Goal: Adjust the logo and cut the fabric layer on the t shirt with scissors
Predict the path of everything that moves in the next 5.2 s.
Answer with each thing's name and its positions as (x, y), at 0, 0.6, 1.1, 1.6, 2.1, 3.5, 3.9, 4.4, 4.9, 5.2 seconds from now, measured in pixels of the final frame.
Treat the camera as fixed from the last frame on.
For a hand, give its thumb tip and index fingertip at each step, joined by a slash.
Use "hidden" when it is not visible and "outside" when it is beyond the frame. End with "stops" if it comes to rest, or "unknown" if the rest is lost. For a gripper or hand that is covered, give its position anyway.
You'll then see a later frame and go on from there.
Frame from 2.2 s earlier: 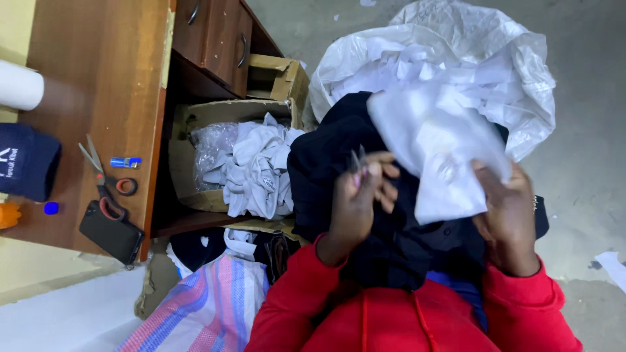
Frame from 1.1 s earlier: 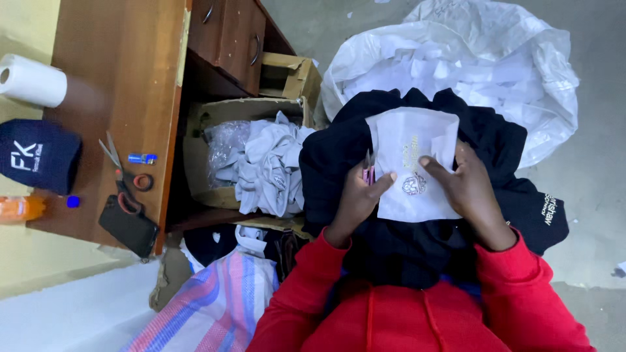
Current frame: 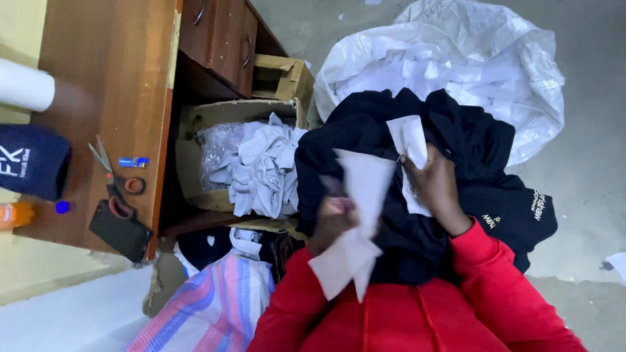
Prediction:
black t-shirt: (391, 186) (392, 188) (389, 182) (386, 184) (386, 182) (367, 186) (377, 181) (380, 188) (386, 189) (385, 190)
white embroidery backing sheet: (413, 161) (429, 171) (428, 175) (395, 174) (420, 161) (385, 176) (395, 160) (407, 171) (408, 166) (408, 174)
small pink thread snips: (335, 191) hidden hidden (380, 170) (385, 154) (365, 201) (395, 202) (322, 173) (361, 143) (364, 152)
left hand: (387, 215)/(379, 214) (410, 189)/(394, 168) (416, 192)/(402, 182) (394, 177)/(393, 171) (400, 154)/(411, 133) (377, 211)/(370, 217) (390, 205)/(389, 203) (347, 174)/(343, 183) (391, 145)/(386, 139) (391, 154)/(389, 151)
right hand: (404, 161)/(414, 152) (425, 187)/(432, 188) (422, 192)/(431, 198) (605, 162)/(589, 176) (412, 172)/(417, 168) (392, 205)/(388, 195) (401, 196)/(395, 195) (434, 215)/(419, 214) (410, 168)/(420, 148) (402, 152)/(402, 149)

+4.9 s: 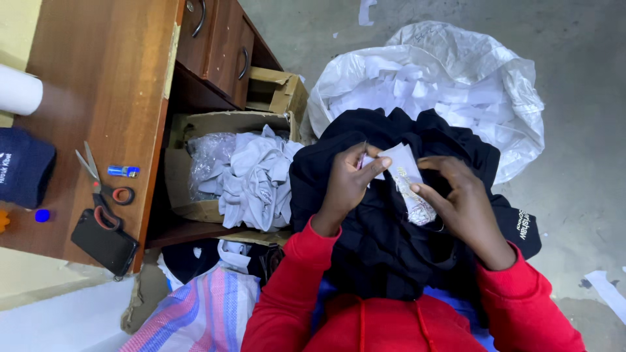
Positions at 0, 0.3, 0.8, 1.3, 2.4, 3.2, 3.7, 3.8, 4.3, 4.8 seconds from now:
black t-shirt: (386, 205) (386, 206) (389, 206) (388, 205) (387, 208) (387, 211) (386, 208) (380, 208) (375, 194) (378, 190)
white embroidery backing sheet: (409, 184) (409, 191) (408, 196) (389, 174) (391, 196) (409, 200) (394, 187) (387, 185) (409, 203) (423, 178)
small pink thread snips: (364, 158) (368, 167) (388, 179) (320, 165) (360, 180) (380, 181) (385, 182) (387, 182) (393, 184) (437, 230)
left hand: (393, 162)/(388, 155) (394, 171)/(392, 168) (402, 170)/(397, 168) (348, 162)/(350, 168) (383, 187)/(375, 186) (399, 187)/(392, 194) (393, 183)/(381, 185) (382, 177)/(373, 180) (404, 200)/(408, 185) (425, 224)/(440, 200)
right hand: (411, 186)/(421, 166) (404, 169)/(403, 167) (406, 150)/(400, 163) (522, 136)/(517, 146) (389, 188)/(384, 189) (400, 186)/(392, 189) (398, 181)/(393, 174) (403, 181)/(405, 172) (424, 184)/(413, 185) (435, 172)/(429, 182)

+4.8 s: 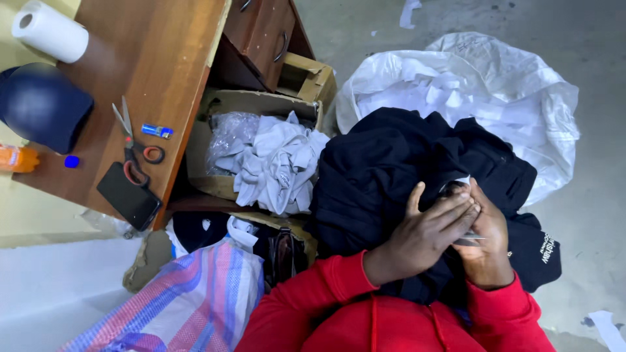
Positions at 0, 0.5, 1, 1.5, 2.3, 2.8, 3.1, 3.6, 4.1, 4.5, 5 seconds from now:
black t-shirt: (411, 191) (408, 189) (412, 185) (415, 200) (407, 202) (405, 210) (407, 201) (409, 204) (415, 211) (400, 208) (270, 172)
white embroidery backing sheet: (460, 186) (460, 195) (465, 197) (456, 198) (461, 205) (462, 210) (482, 204) (470, 207) (454, 202) (436, 170) (188, 113)
large red and black scissors: (132, 148) (132, 148) (132, 148) (132, 148) (128, 136) (283, 195) (399, 242) (410, 242) (408, 193) (400, 152) (163, 129)
small pink thread snips: (468, 239) (461, 229) (458, 214) (352, 181) hidden hidden hidden hidden hidden hidden hidden
left hand: (457, 231)/(477, 210) (459, 223)/(478, 213) (456, 210)/(476, 195) (375, 178)/(386, 173) (145, 143)/(134, 150) (279, 199)/(279, 181) (374, 284)/(376, 275) (385, 280)/(392, 271) (413, 236)/(407, 214) (417, 174)/(408, 176) (181, 123)/(180, 125)
right hand: (471, 182)/(463, 191) (468, 185)/(458, 186) (477, 191)/(475, 173) (464, 193)/(462, 201) (469, 201)/(467, 202) (469, 204)/(463, 211) (502, 193)/(486, 205) (479, 201)/(465, 206) (493, 218)/(483, 221) (546, 210)/(535, 219) (464, 200)/(450, 201)

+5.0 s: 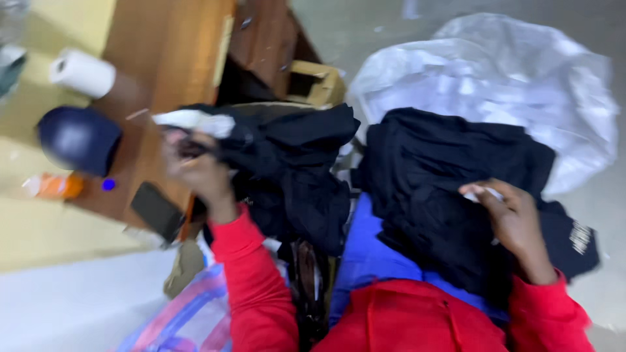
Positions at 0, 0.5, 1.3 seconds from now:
black t-shirt: (279, 171) (278, 169) (292, 169)
white embroidery backing sheet: (196, 122) (234, 116) hidden
large red and black scissors: (176, 139) (232, 117) (250, 188)
left hand: (192, 132)/(192, 133) (240, 129)/(231, 132) (259, 205)/(251, 201)
right hand: (478, 188)/(463, 190) (441, 195)/(434, 201) (457, 200)/(454, 202)

